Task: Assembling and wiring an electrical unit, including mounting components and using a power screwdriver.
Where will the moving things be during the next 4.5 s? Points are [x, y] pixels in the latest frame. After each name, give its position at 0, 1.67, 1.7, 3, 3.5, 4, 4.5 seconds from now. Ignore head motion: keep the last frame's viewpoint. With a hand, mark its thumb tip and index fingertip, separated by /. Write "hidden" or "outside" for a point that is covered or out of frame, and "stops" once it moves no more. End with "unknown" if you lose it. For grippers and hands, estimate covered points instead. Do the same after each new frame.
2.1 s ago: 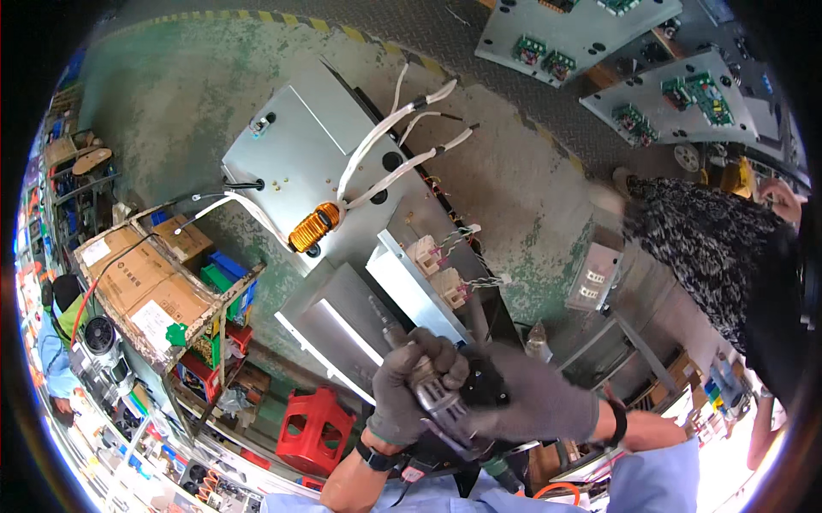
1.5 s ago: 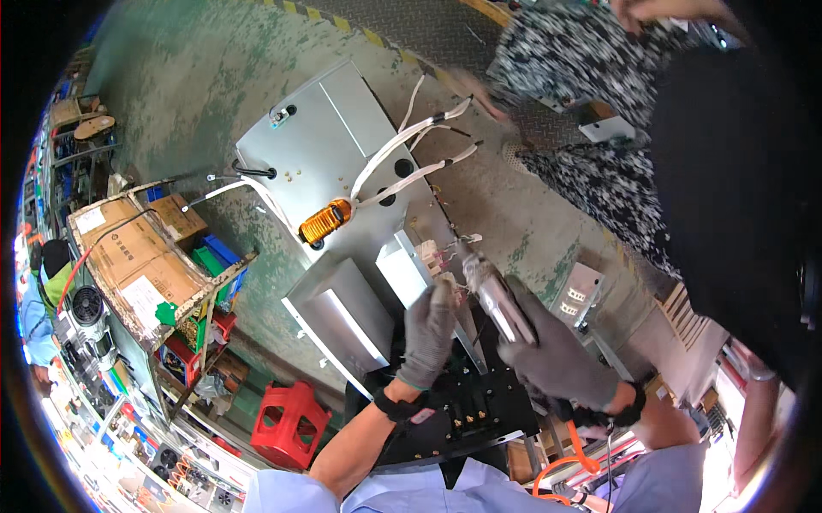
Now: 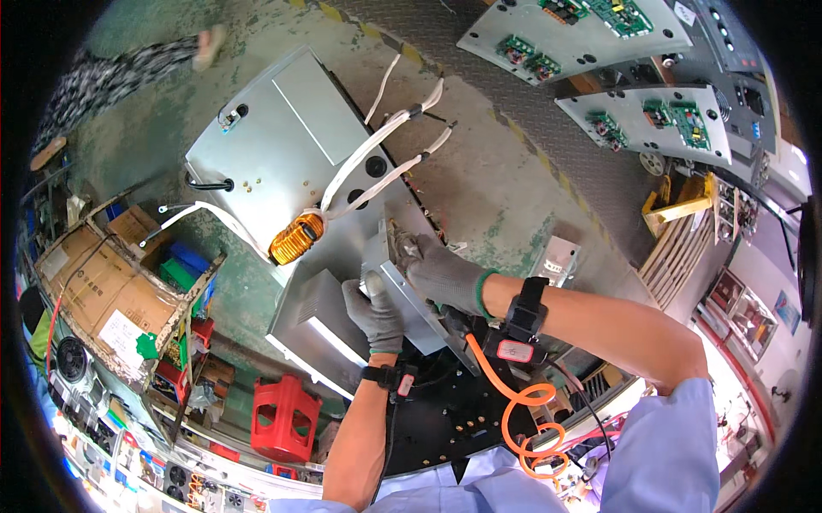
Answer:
right hand: [422, 283]/[418, 276] [422, 274]/[406, 259] [418, 274]/[406, 262] [406, 281]/[404, 273] [418, 277]/[416, 267] [419, 278]/[412, 261] [420, 275]/[414, 255]

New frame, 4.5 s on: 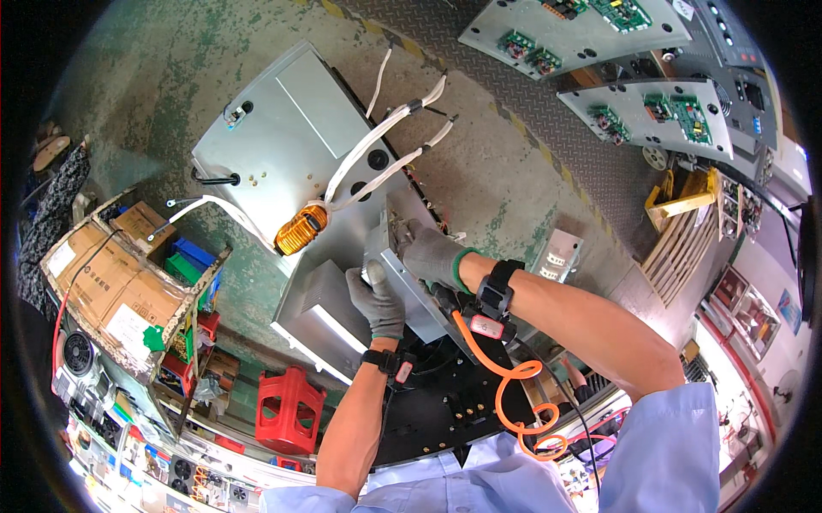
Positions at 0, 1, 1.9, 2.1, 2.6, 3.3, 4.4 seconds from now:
silver pneumatic screwdriver with orange coiled hose: [426, 273] [454, 266] [584, 353] [588, 356] [600, 364] [562, 353] [486, 319]
left hand: [374, 264]/[372, 277] [344, 274]/[364, 285] [503, 236]/[511, 227] [521, 239]/[522, 241] [544, 259]/[539, 263] [442, 315]/[430, 330] [428, 320]/[420, 319]
right hand: [421, 265]/[415, 246] [434, 248]/[436, 214] [600, 379]/[586, 326] [603, 382]/[592, 330] [613, 384]/[601, 333] [549, 349]/[535, 320] [473, 321]/[472, 295]

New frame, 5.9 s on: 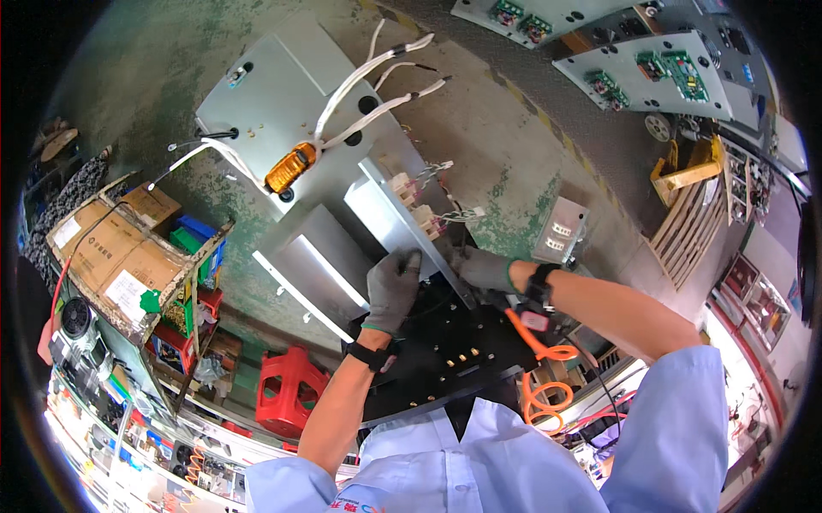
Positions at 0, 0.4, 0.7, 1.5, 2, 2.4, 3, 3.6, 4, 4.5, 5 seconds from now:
silver pneumatic screwdriver with orange coiled hose: [478, 278] [562, 320] [391, 428] [282, 459] [245, 430] [236, 415] [317, 314] [337, 322] [337, 323] [338, 322] [347, 330]
left hand: [418, 256]/[412, 256] [359, 287]/[375, 286] [324, 316]/[339, 320] [285, 351]/[289, 359] [273, 323]/[274, 329] [276, 330]/[270, 342] [282, 254]/[325, 222] [281, 242]/[322, 224] [277, 237]/[321, 215] [278, 235]/[320, 210] [284, 242]/[320, 225]
right hand: [452, 269]/[459, 258] [542, 302]/[545, 268] [400, 468]/[423, 409] [282, 468]/[296, 436] [257, 448]/[257, 410] [243, 430]/[251, 397] [335, 316]/[337, 304] [370, 324]/[359, 322] [367, 327]/[364, 327] [368, 328]/[364, 326] [372, 337]/[363, 332]

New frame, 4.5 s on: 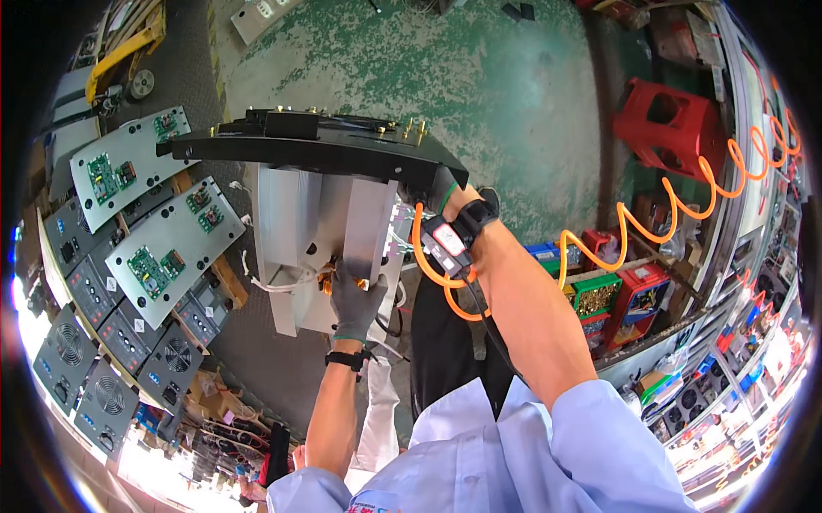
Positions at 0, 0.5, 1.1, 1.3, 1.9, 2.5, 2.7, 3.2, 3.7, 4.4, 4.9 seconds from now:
silver pneumatic screwdriver with orange coiled hose: [415, 191] [419, 174] [421, 151] [414, 160] [434, 201] [441, 190] [447, 186] [464, 165] [411, 175] [356, 161] [373, 157]
left hand: [378, 278]/[340, 259] [378, 273]/[346, 256] [382, 265]/[348, 246] [379, 267]/[347, 246] [379, 263]/[342, 247] [384, 258]/[352, 248] [383, 258]/[352, 250] [381, 263]/[355, 249] [380, 268]/[353, 251] [353, 266]/[348, 258] [357, 267]/[353, 260]
right hand: [406, 150]/[403, 158] [413, 138]/[410, 156] [423, 124]/[419, 132] [420, 120]/[411, 129] [418, 186]/[419, 191] [422, 175]/[428, 183] [424, 173]/[430, 181] [433, 161]/[445, 162] [408, 139]/[399, 144] [379, 127]/[366, 130] [390, 128]/[379, 129]

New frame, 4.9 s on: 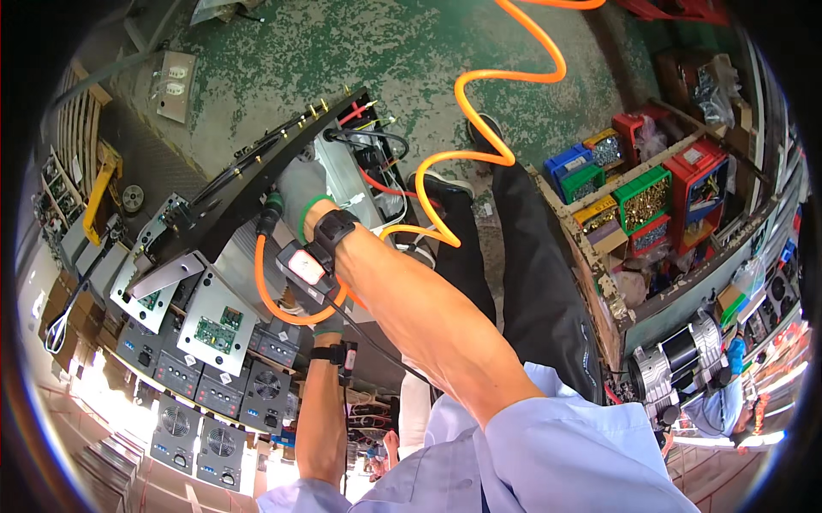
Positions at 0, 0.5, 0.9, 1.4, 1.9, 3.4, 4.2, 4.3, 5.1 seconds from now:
silver pneumatic screwdriver with orange coiled hose: [283, 192] [283, 192] [282, 201] [287, 205] [284, 205] [367, 210] [461, 269] [458, 277] [392, 269]
left hand: [332, 286]/[332, 278] [294, 274]/[301, 265] [275, 203]/[286, 212] [270, 195]/[266, 188] [271, 187]/[277, 199] [369, 258]/[385, 264] [353, 283]/[348, 286] [353, 283]/[350, 285] [356, 279]/[351, 280]
right hand: [279, 157]/[273, 163] [280, 159]/[275, 165] [277, 169]/[276, 165] [276, 161]/[276, 170] [270, 172]/[274, 171] [349, 228]/[353, 191] [455, 288]/[455, 234] [454, 299]/[454, 247] [379, 280]/[386, 262]

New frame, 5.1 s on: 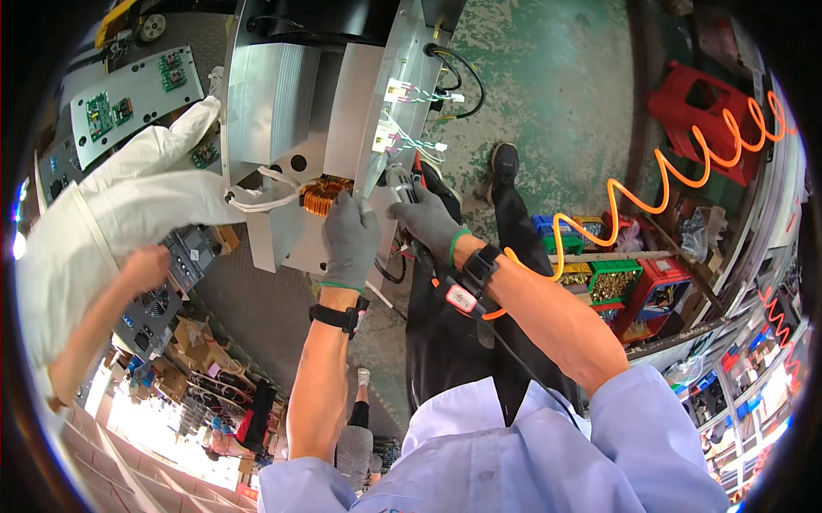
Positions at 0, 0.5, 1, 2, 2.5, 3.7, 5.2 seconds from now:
silver pneumatic screwdriver with orange coiled hose: [408, 212] [380, 207] [370, 209] [358, 197] [361, 189] [366, 202] [382, 212]
left hand: [363, 201]/[354, 201] [376, 216]/[358, 201] [363, 216]/[351, 202] [354, 224]/[342, 216] [347, 211]/[345, 217] [361, 210]/[358, 200] [361, 212]/[345, 200]
right hand: [392, 214]/[402, 203] [374, 165]/[365, 178] [367, 173]/[359, 182] [364, 164]/[357, 170] [366, 156]/[357, 165] [360, 195]/[356, 178] [377, 194]/[388, 171]

